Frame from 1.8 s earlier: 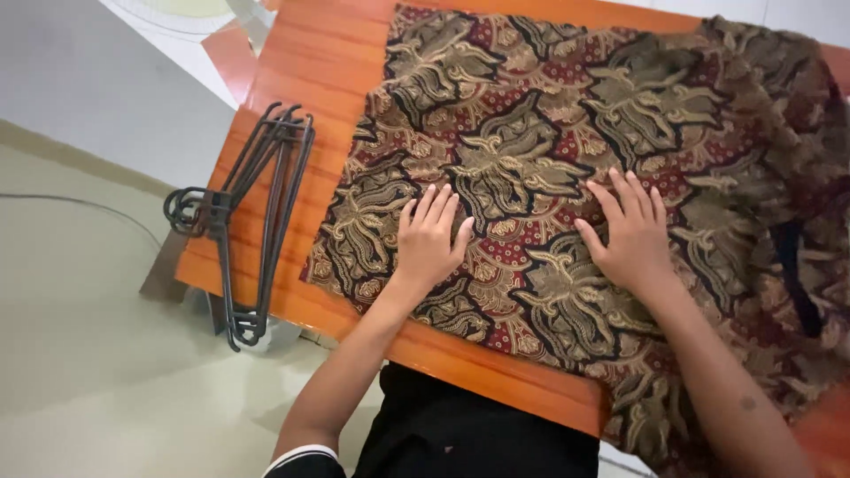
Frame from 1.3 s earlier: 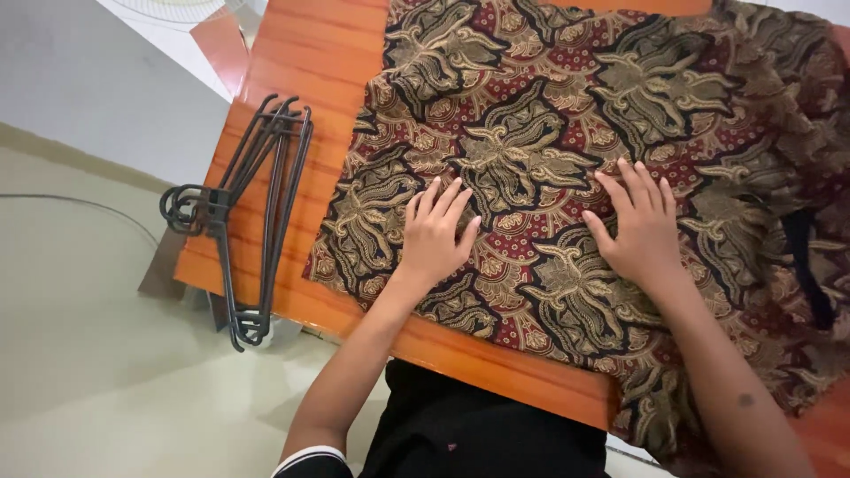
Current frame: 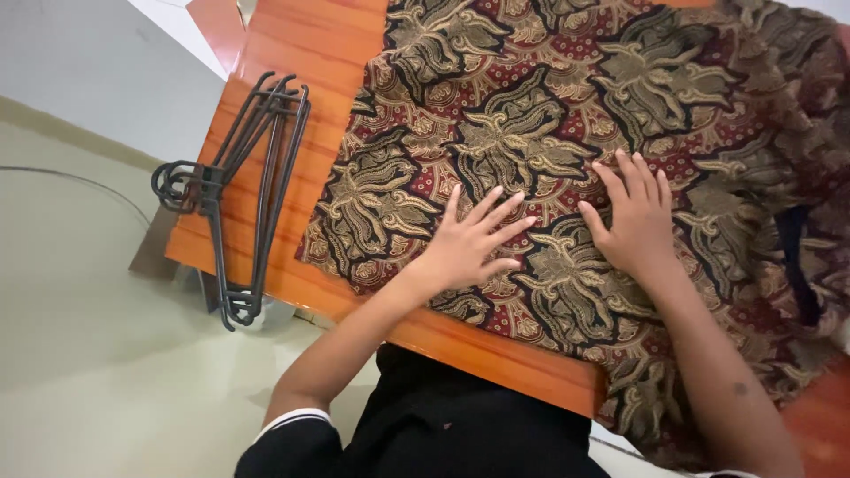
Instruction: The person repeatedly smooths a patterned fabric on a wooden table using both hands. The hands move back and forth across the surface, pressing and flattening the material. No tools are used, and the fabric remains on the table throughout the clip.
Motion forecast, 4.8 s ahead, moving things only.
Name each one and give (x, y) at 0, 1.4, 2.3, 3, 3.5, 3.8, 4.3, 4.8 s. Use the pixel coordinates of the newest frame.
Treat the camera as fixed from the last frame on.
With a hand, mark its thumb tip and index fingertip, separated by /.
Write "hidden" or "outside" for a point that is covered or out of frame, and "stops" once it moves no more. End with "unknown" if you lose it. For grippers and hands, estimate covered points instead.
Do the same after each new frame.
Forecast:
left hand: (523, 265)/(532, 219) (511, 238)/(511, 188) (422, 202)/(399, 161) (411, 186)/(369, 145) (423, 176)/(394, 130) (552, 261)/(566, 196) (437, 207)/(421, 159) (420, 183)/(385, 140)

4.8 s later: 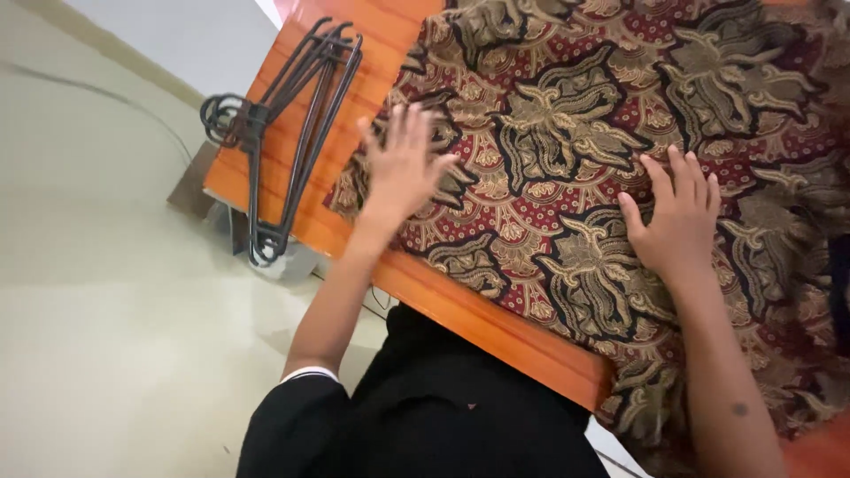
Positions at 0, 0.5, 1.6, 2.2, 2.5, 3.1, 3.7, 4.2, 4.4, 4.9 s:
left hand: (459, 156)/(429, 109) (483, 139)/(456, 91) (559, 218)/(571, 164) (556, 235)/(567, 183) (547, 206)/(550, 147) (491, 129)/(445, 80) (520, 170)/(491, 113) (531, 174)/(526, 126) (489, 128)/(465, 81) (549, 201)/(556, 151)

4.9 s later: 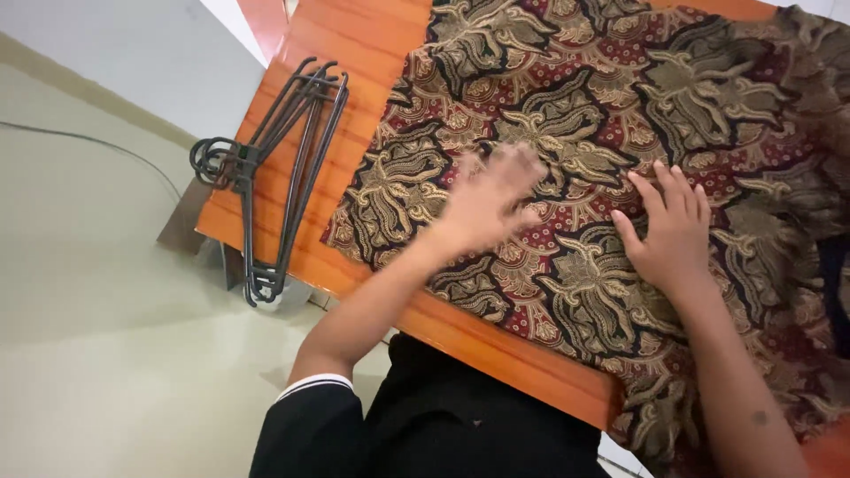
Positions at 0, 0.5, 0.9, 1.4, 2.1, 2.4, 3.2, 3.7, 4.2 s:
left hand: (541, 216)/(545, 167) (566, 255)/(579, 203) (492, 150)/(460, 97) (508, 168)/(488, 116) (534, 207)/(533, 153) (518, 186)/(504, 123) (560, 278)/(574, 227) (461, 212)/(434, 166) (456, 199)/(409, 153)

